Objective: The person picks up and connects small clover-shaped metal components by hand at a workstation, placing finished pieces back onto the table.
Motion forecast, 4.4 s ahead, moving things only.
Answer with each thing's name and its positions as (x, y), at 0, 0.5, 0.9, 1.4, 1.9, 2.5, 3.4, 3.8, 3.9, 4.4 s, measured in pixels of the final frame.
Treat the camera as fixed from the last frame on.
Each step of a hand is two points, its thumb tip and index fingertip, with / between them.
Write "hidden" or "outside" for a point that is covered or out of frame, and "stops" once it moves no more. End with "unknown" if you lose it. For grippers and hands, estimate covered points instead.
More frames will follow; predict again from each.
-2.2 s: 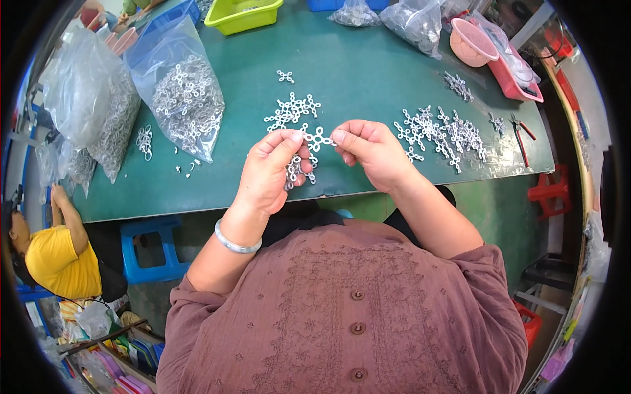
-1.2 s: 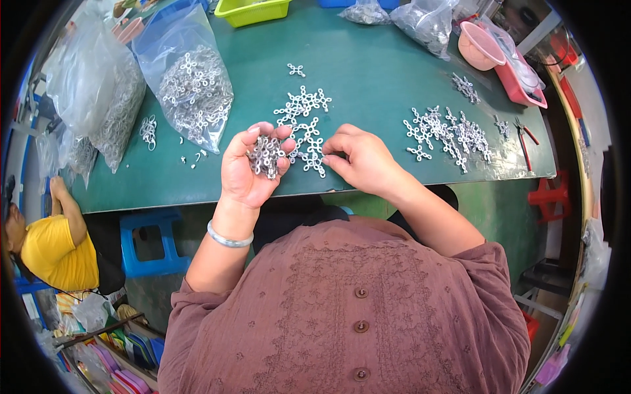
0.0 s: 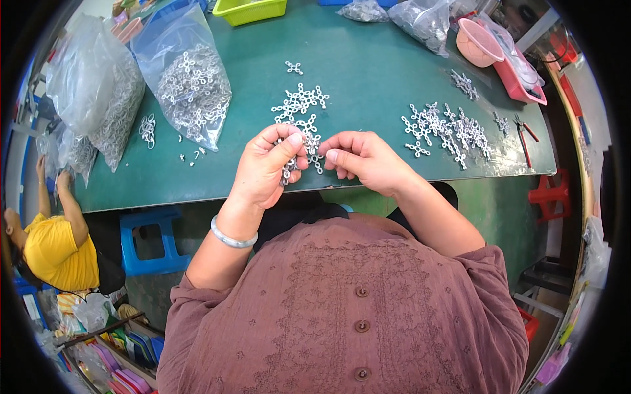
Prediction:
bunch of metal clover pieces: (289, 167) (282, 166) (283, 165) (285, 163) (286, 166) (268, 158) (289, 177) (284, 174) (276, 173) (259, 165)
metal clover piece: (314, 162) (314, 162) (314, 162) (314, 162) (314, 162) (314, 162) (320, 146) (355, 119) (400, 93) hidden
left hand: (297, 135)/(299, 137) (286, 132)/(292, 135) (288, 132)/(293, 131) (290, 134)/(292, 127) (290, 135)/(295, 126) (261, 128)/(266, 131) (299, 142)/(304, 143) (290, 142)/(297, 140) (281, 140)/(289, 136) (255, 142)/(261, 127)
right hand: (329, 152)/(321, 155) (330, 146)/(327, 153) (330, 148)/(327, 150) (332, 151)/(332, 145) (331, 153)/(331, 146) (322, 176)/(331, 167) (337, 151)/(338, 152) (374, 124)/(375, 126) (413, 101)/(414, 103) (448, 71)/(450, 69)

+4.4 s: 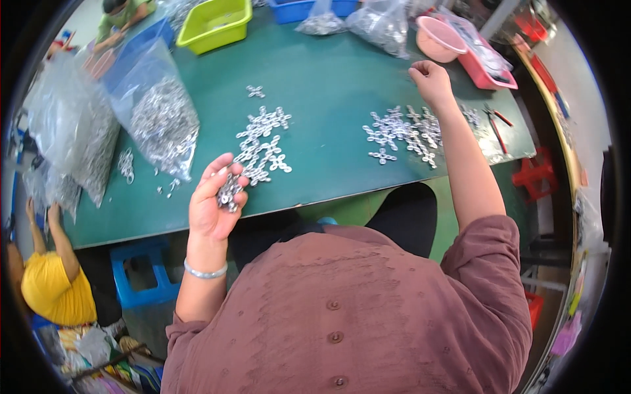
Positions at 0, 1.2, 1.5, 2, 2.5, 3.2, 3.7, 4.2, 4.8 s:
bunch of metal clover pieces: (230, 191) (253, 184) (253, 184) (252, 186) (252, 184) (256, 190) (246, 197) (248, 198) (271, 202)
metal clover piece: hidden (273, 158) (273, 157) (272, 158) (273, 158) (333, 150) (345, 157) (344, 154) (314, 162)
left hand: (222, 170)/(228, 154) (254, 147)/(258, 151) (253, 147)/(258, 151) (250, 150)/(260, 148) (251, 146)/(260, 148) (257, 155)/(267, 152) (244, 162)/(256, 158) (247, 164)/(259, 161) (271, 169)/(283, 167)
right hand: (409, 72)/(411, 69) (284, 160)/(282, 160) (289, 155)/(285, 170) (283, 165)/(282, 170) (288, 162)/(285, 167) (346, 160)/(345, 167) (366, 168)/(367, 165) (358, 167)/(360, 166) (334, 162)/(330, 167)

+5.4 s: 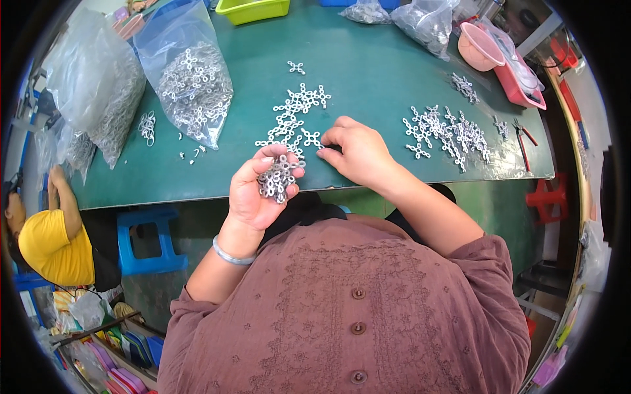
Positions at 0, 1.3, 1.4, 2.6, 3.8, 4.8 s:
bunch of metal clover pieces: (277, 178) (307, 173) (306, 173) (251, 165) (285, 174) (274, 164)
metal clover piece: (312, 139) (328, 146) (327, 147) hidden hidden hidden
metal clover piece: hidden hidden hidden (292, 150) (308, 143) hidden
left hand: (269, 156)/(281, 151) (311, 137)/(316, 136) (311, 136)/(316, 136) (240, 139)/(245, 138) (285, 141)/(294, 134) (259, 132)/(271, 140)
right hand: (325, 150)/(329, 146) (341, 159)/(344, 154) (341, 159)/(344, 154) (308, 161)/(311, 155) (326, 151)/(328, 144) (316, 154)/(319, 148)

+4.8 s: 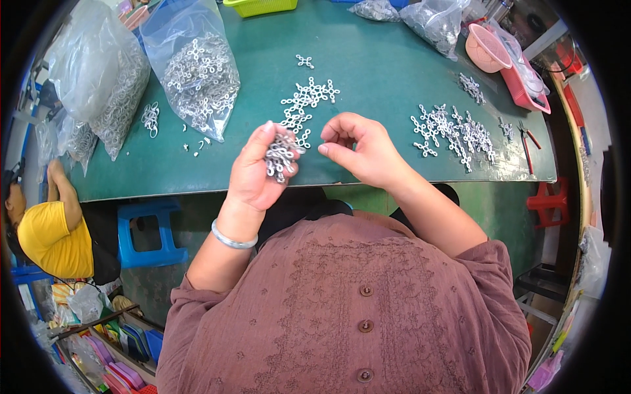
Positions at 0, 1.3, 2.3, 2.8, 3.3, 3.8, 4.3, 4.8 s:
bunch of metal clover pieces: (281, 158) (298, 171) (298, 169) (297, 158) (286, 166) stops
metal clover piece: (301, 140) (322, 135) (317, 138) (323, 135) (385, 135) (383, 133) (399, 130) (399, 129)
left hand: (267, 125)/(279, 133) (303, 138)/(306, 140) (292, 135)/(306, 127) (292, 125)/(306, 123) (284, 133)/(299, 130) stops
right hand: (324, 149)/(327, 142) (338, 121)/(336, 137) (337, 140)/(335, 138) (345, 138)/(341, 143) (407, 162)/(405, 162) (391, 148)/(398, 150) (413, 138)/(417, 142) (408, 145)/(412, 142)

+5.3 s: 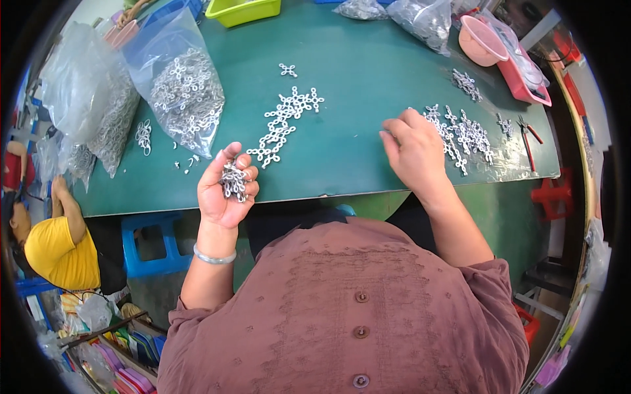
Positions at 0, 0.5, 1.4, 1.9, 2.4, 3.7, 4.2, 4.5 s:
bunch of metal clover pieces: (234, 182) (215, 174) hidden hidden hidden hidden hidden hidden
metal clover piece: hidden hidden (285, 132) (294, 127) (291, 135) (298, 134) stops
left hand: (223, 154)/(240, 146) (205, 150)/(210, 135) (159, 60)/(165, 48) (262, 141)/(263, 132) (266, 127)/(277, 132) (274, 125)/(288, 120) (276, 123)/(290, 117) (279, 123)/(292, 111)
right hand: (385, 136)/(390, 134) (294, 129)/(298, 127) (307, 134)/(301, 128) (307, 128)/(309, 128) (308, 131)/(307, 140) (313, 142)/(313, 139) (317, 140)/(310, 144) (316, 141)/(313, 145)

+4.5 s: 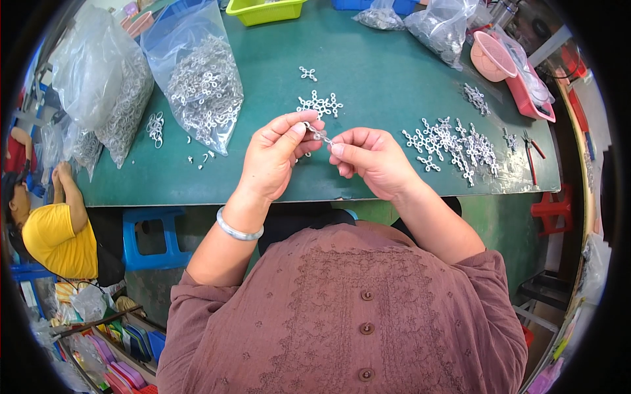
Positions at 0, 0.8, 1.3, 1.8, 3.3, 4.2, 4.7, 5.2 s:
metal clover piece: (319, 136) (376, 151) (375, 146) (385, 149) hidden hidden hidden hidden
metal clover piece: hidden hidden (303, 148) (303, 148) (303, 148) (315, 150) (320, 149) (319, 147)
left hand: (301, 125)/(314, 114) (297, 137)/(309, 129) (289, 152)/(300, 147) (285, 155)/(294, 150) (257, 155)/(264, 148) (295, 138)/(306, 141) (295, 133)/(311, 137) (298, 139)/(314, 133)
right hand: (336, 145)/(332, 149) (405, 172)/(407, 169) (396, 158)/(397, 154) (402, 155)/(405, 159) (364, 151)/(366, 142) (330, 158)/(330, 161) (334, 159)/(333, 165) (333, 161)/(335, 157)

